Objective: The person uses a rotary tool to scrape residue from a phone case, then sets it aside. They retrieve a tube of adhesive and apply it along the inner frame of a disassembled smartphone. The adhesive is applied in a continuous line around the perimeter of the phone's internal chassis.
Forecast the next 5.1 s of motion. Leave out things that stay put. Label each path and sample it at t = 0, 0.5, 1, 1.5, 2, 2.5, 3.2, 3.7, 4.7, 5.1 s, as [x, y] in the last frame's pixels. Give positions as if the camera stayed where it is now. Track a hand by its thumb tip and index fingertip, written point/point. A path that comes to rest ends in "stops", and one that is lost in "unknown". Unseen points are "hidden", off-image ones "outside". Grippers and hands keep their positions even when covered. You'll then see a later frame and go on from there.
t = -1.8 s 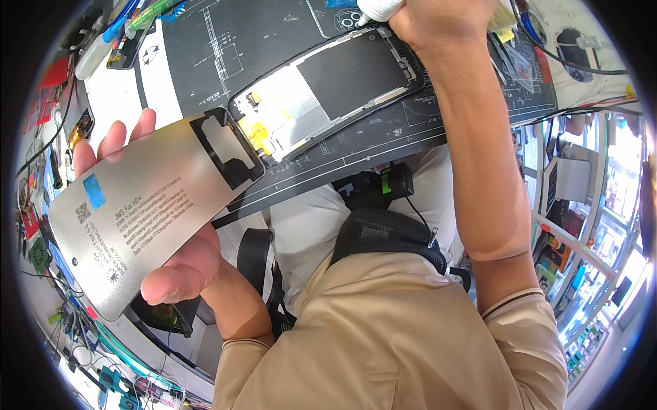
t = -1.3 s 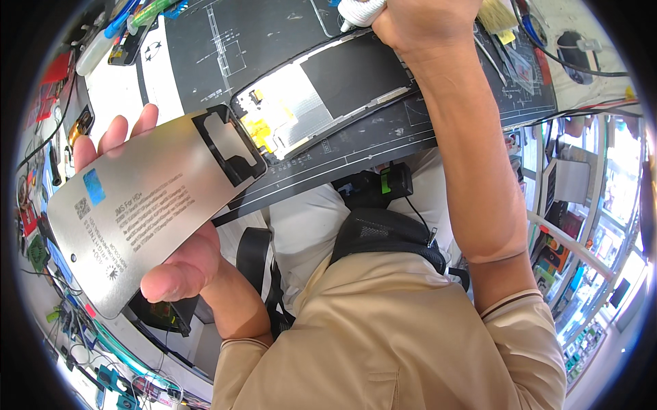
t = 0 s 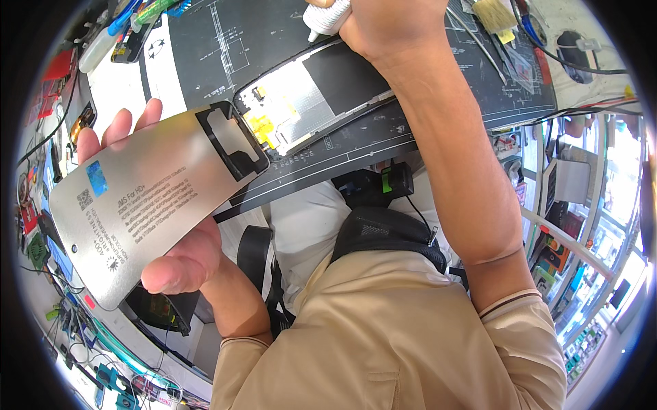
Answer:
white adhesive tube: [331, 14] [460, 18] [431, 42] [372, 78] [355, 79] [366, 76] [381, 72] [392, 69] [417, 65] [427, 60]
left hand: [139, 289]/[90, 135] [163, 279]/[102, 131] [168, 267]/[113, 125] [157, 274]/[104, 124] [147, 284]/[100, 123] [155, 291]/[97, 127] [147, 287]/[94, 131] [143, 290]/[91, 133] [138, 286]/[91, 135] [145, 288]/[91, 137]

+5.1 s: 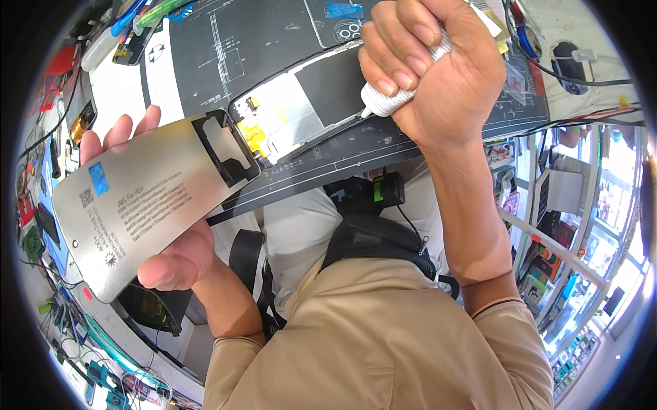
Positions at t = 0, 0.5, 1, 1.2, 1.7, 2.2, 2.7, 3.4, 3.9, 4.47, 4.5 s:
white adhesive tube: [416, 74] [431, 69] [444, 67] [447, 67] [456, 66] [463, 65] [467, 62] [468, 59] [469, 61] [462, 56] [464, 60]
right hand: outside/[440, 40] outside/[455, 37] outside/[470, 36] outside/[474, 36] outside/[485, 37] outside/[495, 37] outside/[501, 34] outside/[502, 31] outside/[505, 31] outside/[512, 32] [503, 0]/[515, 35]

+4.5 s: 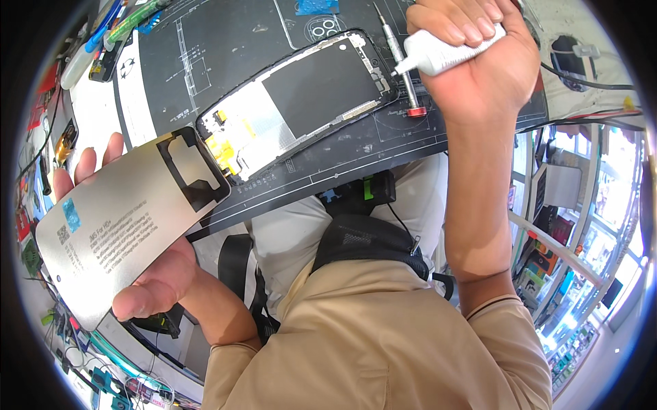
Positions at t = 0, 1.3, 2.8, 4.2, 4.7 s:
silver-backed phone display panel: [127, 220] [126, 216] [128, 220] [129, 218] [150, 198]
white adhesive tube: [454, 49] [461, 55] [521, 87] [595, 215] [569, 159]
left hand: [112, 310]/[63, 175] [109, 303]/[63, 172] [118, 299]/[78, 151] [141, 314]/[82, 162] [173, 254]/[111, 132]
right hand: outside/[512, 22] outside/[510, 29] [556, 18]/[565, 74] [628, 170]/[618, 194] [619, 141]/[605, 166]

